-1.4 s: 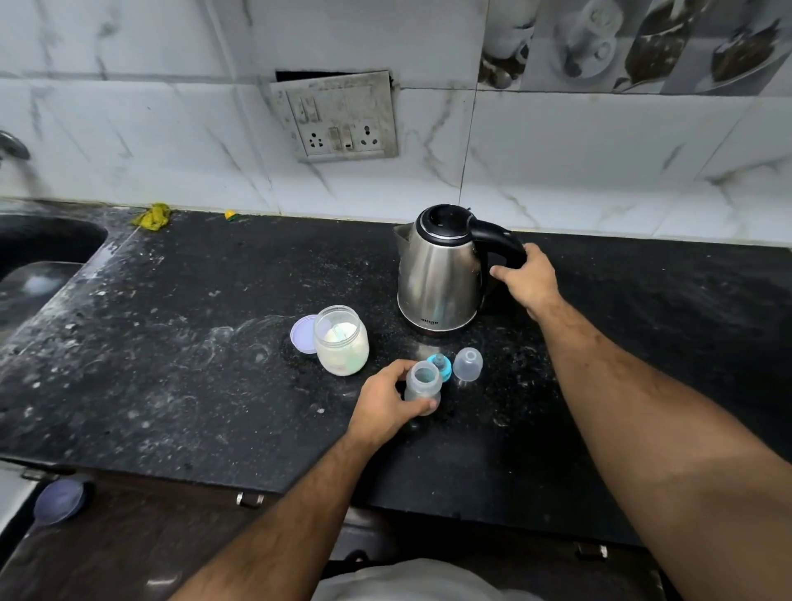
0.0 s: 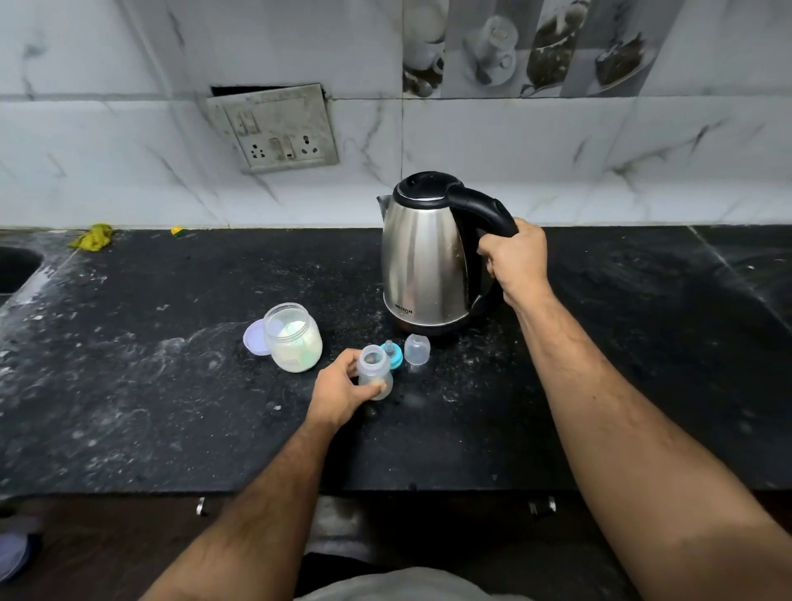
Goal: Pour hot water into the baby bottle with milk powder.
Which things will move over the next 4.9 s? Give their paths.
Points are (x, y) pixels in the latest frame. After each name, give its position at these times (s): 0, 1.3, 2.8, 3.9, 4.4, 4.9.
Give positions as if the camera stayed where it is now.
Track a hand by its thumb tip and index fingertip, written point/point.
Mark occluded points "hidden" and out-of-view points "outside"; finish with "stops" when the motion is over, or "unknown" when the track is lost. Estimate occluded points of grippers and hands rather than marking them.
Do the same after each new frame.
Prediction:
steel electric kettle: (428, 257) (450, 379) (447, 386) stops
clear baby bottle: (375, 373) (358, 378) (355, 383) stops
left hand: (384, 391)/(375, 364) (369, 397)/(359, 365) (362, 403)/(359, 367) stops
right hand: (482, 251)/(494, 245) (498, 347)/(495, 339) (474, 339)/(475, 334) stops

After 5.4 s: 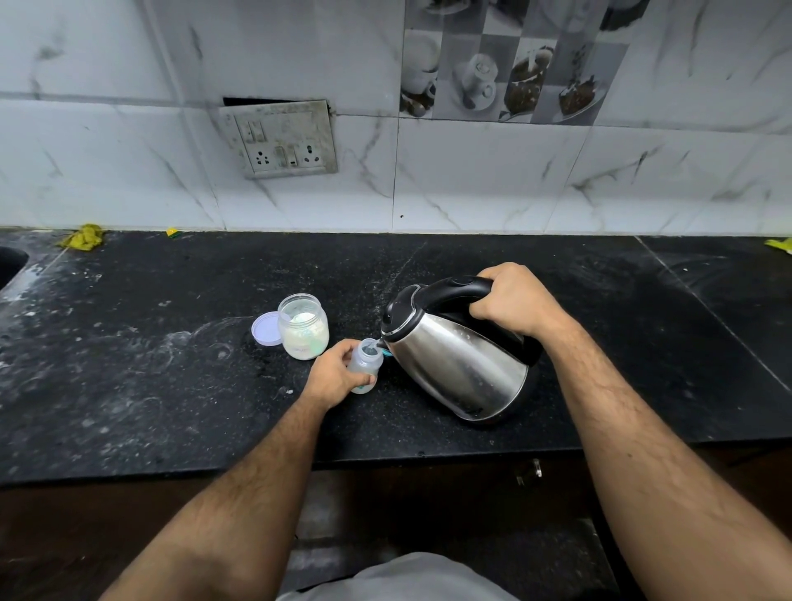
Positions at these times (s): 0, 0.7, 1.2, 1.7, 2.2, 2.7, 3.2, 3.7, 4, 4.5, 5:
steel electric kettle: (458, 353) (459, 352) (458, 354) (450, 355) (427, 334) (412, 275) (397, 246) (386, 257) stops
right hand: (479, 311)/(479, 308) (479, 311)/(479, 307) (477, 313)/(475, 310) (484, 320)/(483, 316) (485, 321)/(486, 313) (467, 272)/(469, 265) (436, 241)/(440, 237) (419, 250)/(420, 231) (429, 252)/(431, 236) (426, 252)/(433, 242) (437, 300)/(427, 299)

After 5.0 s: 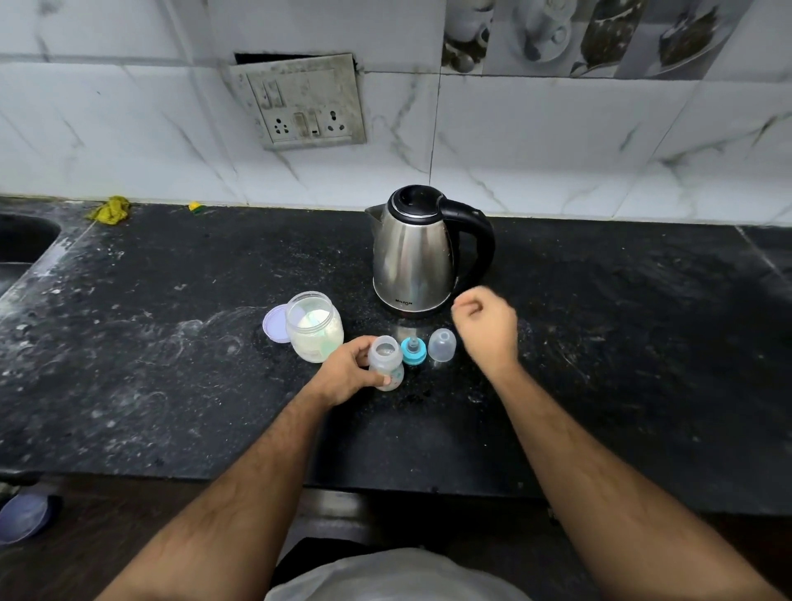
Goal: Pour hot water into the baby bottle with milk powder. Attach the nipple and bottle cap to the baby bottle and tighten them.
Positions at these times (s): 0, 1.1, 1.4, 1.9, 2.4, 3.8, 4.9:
clear baby bottle: (386, 363) (379, 370) (397, 372) (397, 376) stops
nipple with blue screw ring: (413, 349) (434, 327) (435, 324) (406, 348) stops
left hand: (386, 387)/(388, 349) (381, 394)/(380, 356) (399, 393)/(396, 357) stops
right hand: (468, 310)/(456, 307) (416, 337)/(434, 326) (423, 342)/(433, 326) (403, 367)/(400, 349) (394, 364)/(411, 354) (393, 374)/(388, 335) (384, 365)/(403, 348)

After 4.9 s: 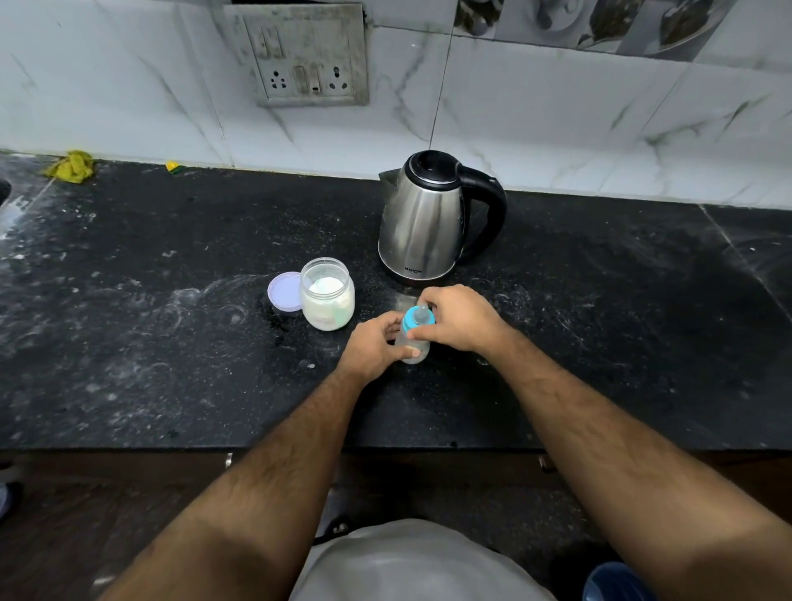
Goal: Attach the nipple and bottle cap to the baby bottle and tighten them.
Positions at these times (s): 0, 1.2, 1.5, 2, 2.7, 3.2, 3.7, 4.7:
clear dome bottle cap: (454, 310) (454, 310) (454, 310) (454, 310) (454, 310) (454, 310) (455, 310) (428, 313)
right hand: (407, 331)/(422, 314) (418, 338)/(408, 318) (413, 334)/(417, 312) (414, 338)/(412, 317) (406, 328)/(417, 309) (466, 320)/(466, 296) (444, 324)/(455, 302) (424, 330)/(426, 293)

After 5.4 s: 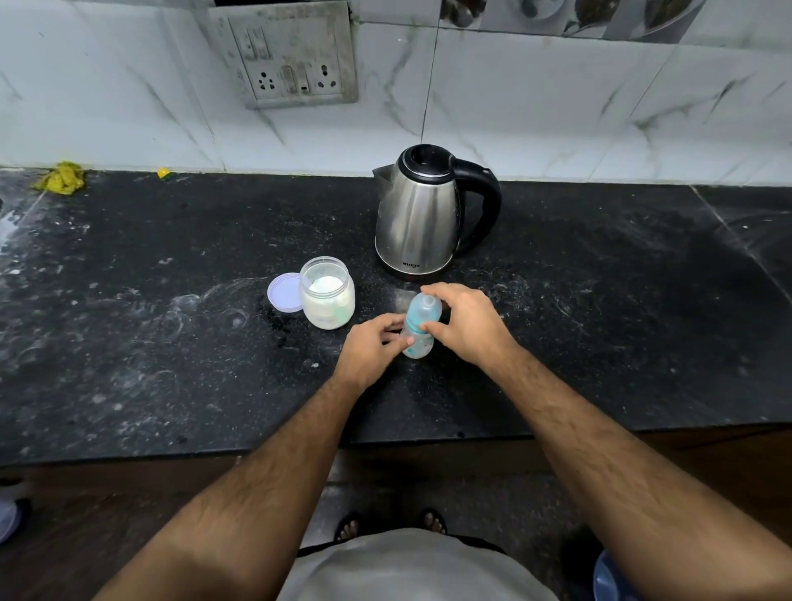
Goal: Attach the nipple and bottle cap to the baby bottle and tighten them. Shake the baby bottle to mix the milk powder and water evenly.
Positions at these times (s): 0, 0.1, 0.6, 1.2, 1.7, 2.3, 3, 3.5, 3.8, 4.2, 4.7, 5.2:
clear baby bottle: (418, 341) (419, 341) (419, 343) (418, 340) (473, 343) (498, 334) (494, 351) (495, 344) (491, 343) (483, 357) (485, 350) (492, 329)
nipple with blue screw ring: (421, 321) (421, 321) (422, 322) (423, 318) (495, 307) (523, 289) (519, 307) (520, 299) (514, 298) (503, 312) (508, 306) (525, 289)
clear dome bottle cap: (426, 307) (425, 307) (427, 312) (428, 309) (516, 300) (566, 288) (558, 304) (561, 297) (556, 296) (543, 308) (546, 303) (565, 290)
left hand: (413, 342)/(409, 318) (414, 343)/(410, 319) (409, 348)/(412, 319) (372, 369)/(364, 345) (393, 399)/(374, 353) (396, 399)/(371, 356) (390, 393)/(370, 353) stops
right hand: (426, 327)/(425, 289) (426, 326)/(425, 289) (427, 327)/(425, 290) (411, 346)/(430, 304) (471, 333)/(502, 289) (508, 310)/(546, 257) (499, 330)/(537, 275) (503, 324)/(541, 270) (499, 322)/(537, 269) (489, 335)/(521, 280) (493, 326)/(527, 276) (503, 310)/(541, 269)

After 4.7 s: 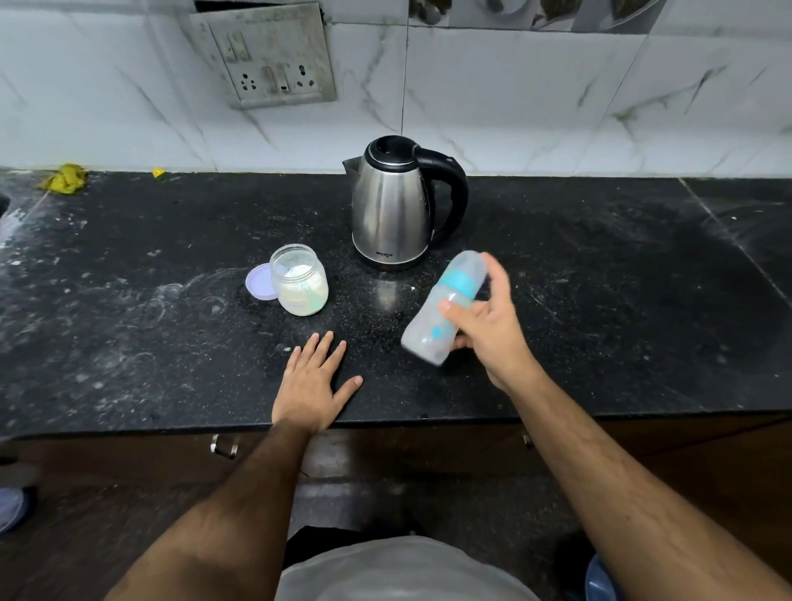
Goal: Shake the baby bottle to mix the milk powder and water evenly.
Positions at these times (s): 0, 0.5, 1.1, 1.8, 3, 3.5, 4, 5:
clear baby bottle: (437, 327) (445, 306) (438, 304) (425, 315) (426, 330) (442, 305) (432, 321) (434, 317)
nipple with blue screw ring: (459, 284) (475, 267) (471, 265) (453, 274) (447, 283) (475, 270) (460, 280) (461, 275)
clear dome bottle cap: (467, 268) (486, 255) (482, 253) (464, 260) (456, 267) (488, 259) (468, 267) (472, 262)
right hand: (442, 302)/(480, 255) (451, 286)/(493, 248) (446, 282)/(488, 248) (433, 289)/(474, 251) (434, 298)/(468, 254) (450, 283)/(491, 255) (441, 297)/(476, 260) (444, 287)/(479, 255)

